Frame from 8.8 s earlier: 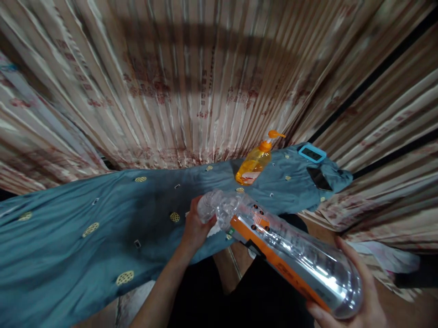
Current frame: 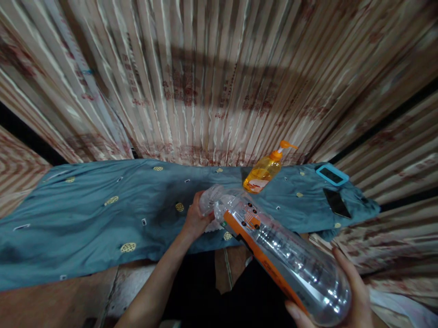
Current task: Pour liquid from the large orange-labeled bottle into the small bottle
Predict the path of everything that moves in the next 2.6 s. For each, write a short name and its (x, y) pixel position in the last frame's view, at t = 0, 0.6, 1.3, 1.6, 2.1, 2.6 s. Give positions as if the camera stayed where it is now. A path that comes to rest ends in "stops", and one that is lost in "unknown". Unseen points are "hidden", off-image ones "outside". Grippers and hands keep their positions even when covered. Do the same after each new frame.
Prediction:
large clear bottle with orange label: hidden (282, 256) (281, 256) (279, 251) (275, 248) (275, 250)

